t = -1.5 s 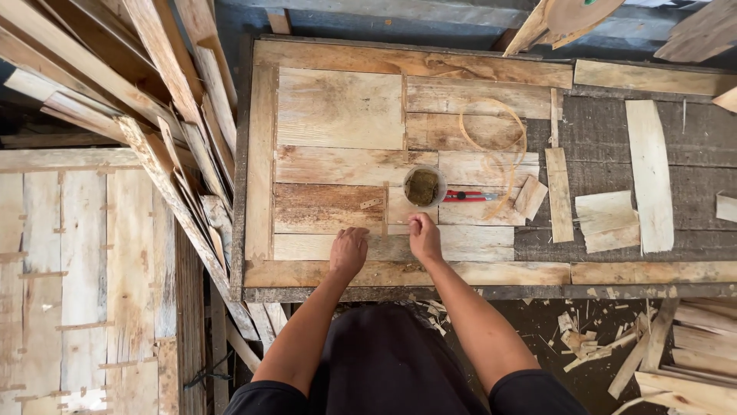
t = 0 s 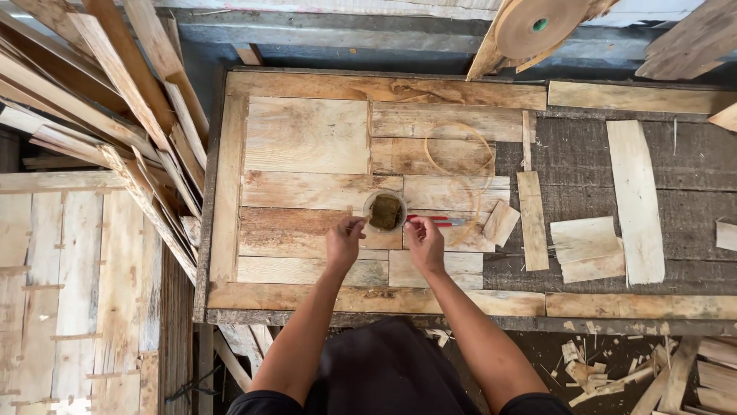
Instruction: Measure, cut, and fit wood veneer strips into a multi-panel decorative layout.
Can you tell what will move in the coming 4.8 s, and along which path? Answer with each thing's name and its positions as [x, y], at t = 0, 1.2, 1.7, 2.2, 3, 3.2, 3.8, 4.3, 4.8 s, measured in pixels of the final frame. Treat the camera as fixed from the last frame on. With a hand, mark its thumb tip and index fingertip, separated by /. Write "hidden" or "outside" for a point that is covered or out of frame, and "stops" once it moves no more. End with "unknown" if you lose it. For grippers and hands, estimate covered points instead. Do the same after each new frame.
small plastic cup with brown sponge: [385, 211] [385, 213] [386, 210] [387, 208] [382, 214] [376, 211] [353, 201] stops
short strip of brown paper tape: [386, 221] [387, 219] hidden hidden [382, 212] [353, 188] [304, 125] [308, 107] [306, 107]
left hand: [361, 221]/[361, 220] [370, 219]/[373, 217] [375, 218]/[374, 212] [377, 225]/[375, 211] [368, 215]/[371, 210] [339, 198]/[341, 195] [303, 128]/[305, 134] [300, 111]/[303, 118] [302, 106]/[304, 114]
right hand: [406, 225]/[411, 223] [390, 218]/[406, 200] [382, 217]/[404, 204] [385, 211]/[404, 206] [388, 212]/[406, 203] [392, 200]/[407, 190] [325, 131]/[329, 127] [310, 101]/[312, 96] [303, 101]/[317, 103]

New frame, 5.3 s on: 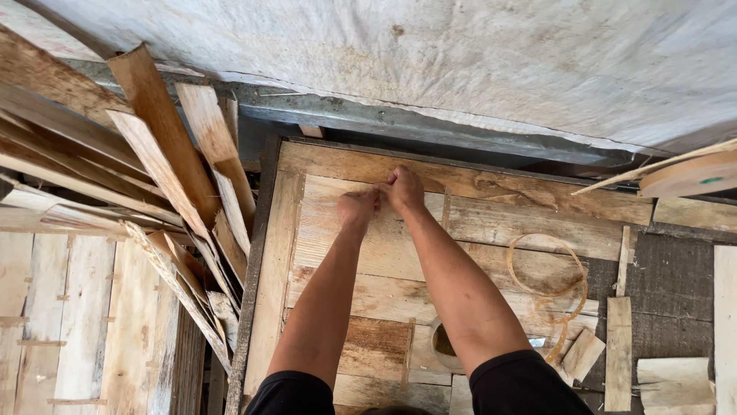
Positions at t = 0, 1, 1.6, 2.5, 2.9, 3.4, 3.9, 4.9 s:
short strip of brown paper tape: [380, 190] [377, 190] [379, 191] [376, 289] [373, 276] [368, 270] stops
left hand: [378, 190]/[378, 200] [390, 213]/[385, 216] [364, 237]/[367, 239] [343, 284]/[342, 278] [351, 304]/[357, 271] [344, 309]/[365, 271] [341, 307]/[365, 271] [357, 301]/[355, 270]
right hand: [374, 187]/[391, 184] [375, 180]/[389, 186] [373, 190]/[389, 182] [375, 291]/[377, 290] [374, 274]/[376, 277] [369, 267]/[373, 268] [374, 251]/[374, 259] [366, 270]/[378, 255]

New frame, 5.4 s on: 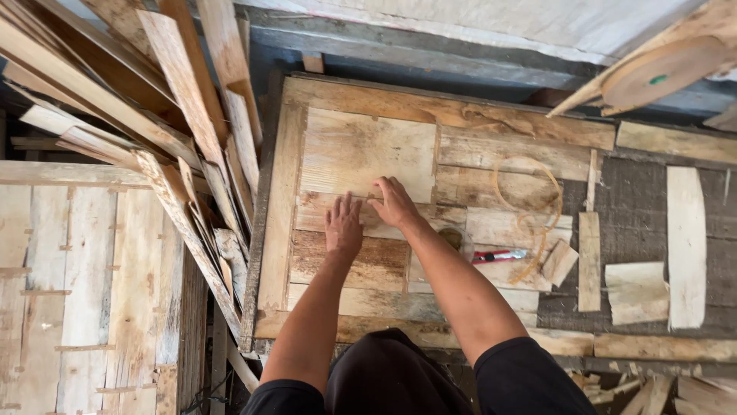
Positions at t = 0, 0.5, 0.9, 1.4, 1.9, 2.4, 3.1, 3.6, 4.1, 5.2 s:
small plastic cup with brown sponge: [451, 241] [451, 241] [451, 241] [452, 255] [489, 242] [496, 238] [518, 241] stops
red utility knife: [499, 255] [499, 255] [499, 255] [473, 258] [475, 253] [475, 253] [475, 253] [476, 261] [471, 270] [463, 246]
left hand: [362, 229]/[359, 200] [378, 246]/[377, 223] [421, 271]/[415, 250] [433, 260]/[422, 247] [473, 249]/[457, 236] [471, 292]/[466, 280] [432, 292]/[431, 282] [426, 295]/[425, 282] [435, 281]/[436, 266] [441, 274]/[447, 243]
right hand: [369, 202]/[375, 184] [460, 232]/[466, 224] [472, 251]/[474, 238] [500, 270]/[498, 261] [516, 301]/[510, 287] [518, 293]/[519, 278] [507, 260]/[518, 254] [469, 271]/[483, 264] [472, 290]/[488, 282] [474, 272]/[487, 245]

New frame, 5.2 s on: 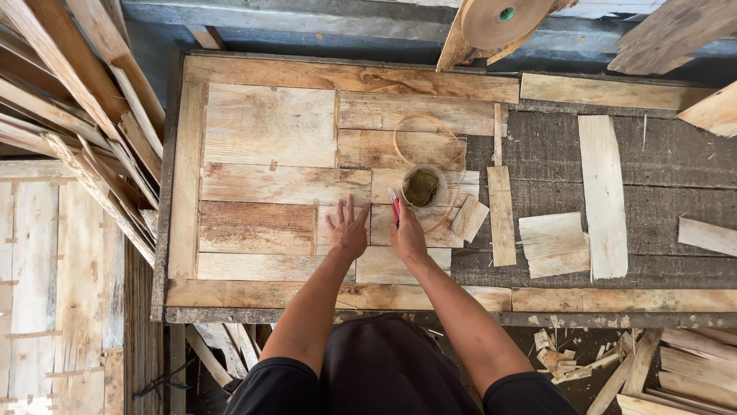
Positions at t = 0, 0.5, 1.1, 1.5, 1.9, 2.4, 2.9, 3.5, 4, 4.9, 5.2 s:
red utility knife: [396, 207] [398, 228] [397, 229] [399, 228] [405, 231] [403, 229] [401, 226] [402, 259] [398, 259] [413, 254] [429, 254]
left hand: [364, 231]/[367, 200] [366, 240]/[369, 217] [367, 243]/[371, 217] [372, 243]/[374, 218] [373, 242]/[374, 217] [372, 240]/[375, 218] [373, 242]/[375, 218] stops
right hand: [394, 226]/[404, 197] [400, 247]/[406, 218] [398, 248]/[407, 220] [399, 247]/[406, 222] [408, 249]/[407, 224] [409, 247]/[406, 224] [410, 246]/[406, 221] [394, 286]/[403, 250] [396, 282]/[400, 245] [409, 269]/[424, 256] [425, 266]/[441, 256]

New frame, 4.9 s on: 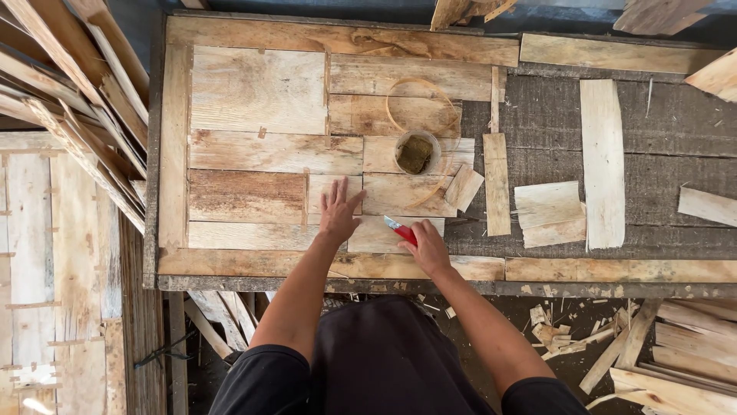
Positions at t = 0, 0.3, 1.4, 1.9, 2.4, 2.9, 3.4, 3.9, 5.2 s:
red utility knife: [402, 231] [419, 230] [393, 210] [377, 183] [332, 170] stops
long curled strip of brown paper tape: [431, 131] [431, 131] [431, 131] [431, 131] [431, 131] [431, 131] [431, 131] [431, 131] [406, 181]
small rectangular veneer offcut: [463, 187] [463, 187] [463, 187] [463, 187] [463, 187] [463, 187] [477, 194] [478, 202] [478, 202]
left hand: [360, 222]/[365, 191] [360, 223]/[365, 192] [353, 227]/[357, 194] [355, 228]/[357, 196] [357, 228]/[357, 194] [357, 228]/[359, 198] [355, 228]/[360, 198] [355, 227]/[359, 199] [400, 181]/[404, 191]
right hand: [397, 245]/[412, 232] [414, 242]/[430, 232] [391, 219]/[399, 209] [376, 195]/[380, 185] [335, 167]/[339, 164] [426, 169]/[433, 168] [457, 202]/[463, 189] [434, 168]/[446, 162] [403, 196]/[403, 193]

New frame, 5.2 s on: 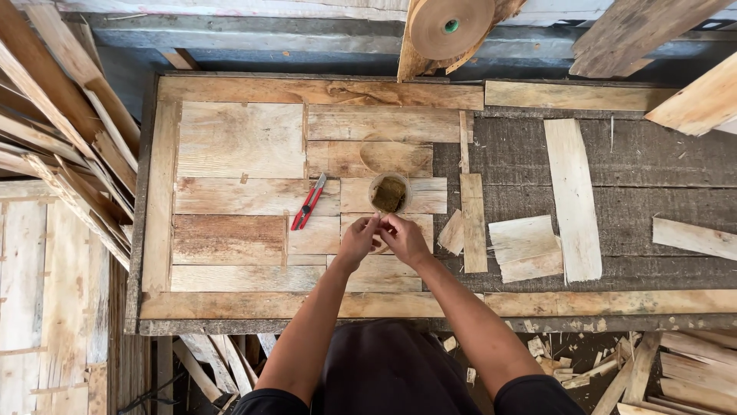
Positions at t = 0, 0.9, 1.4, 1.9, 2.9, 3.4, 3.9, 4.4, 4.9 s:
small plastic cup with brown sponge: [389, 193] [416, 194] [436, 190] stops
long curled strip of brown paper tape: [382, 214] [392, 234] [396, 226] [390, 212] [373, 225] [368, 222] [378, 233] [367, 223] [360, 221]
left hand: [376, 215]/[381, 224] [367, 225]/[373, 231] [379, 228]/[386, 232] [378, 231]/[373, 234] [367, 238]/[363, 238] [358, 240]/[355, 240] [340, 214]/[337, 204] [332, 215]/[347, 210] [285, 217]/[290, 219]
right hand: [378, 230]/[378, 227] [435, 201]/[443, 192] [425, 204]/[424, 198] [392, 223]/[393, 219] [373, 234]/[374, 234] [370, 230]/[372, 233] [365, 242]/[371, 233] [358, 230]/[366, 220] [361, 214]/[361, 212]

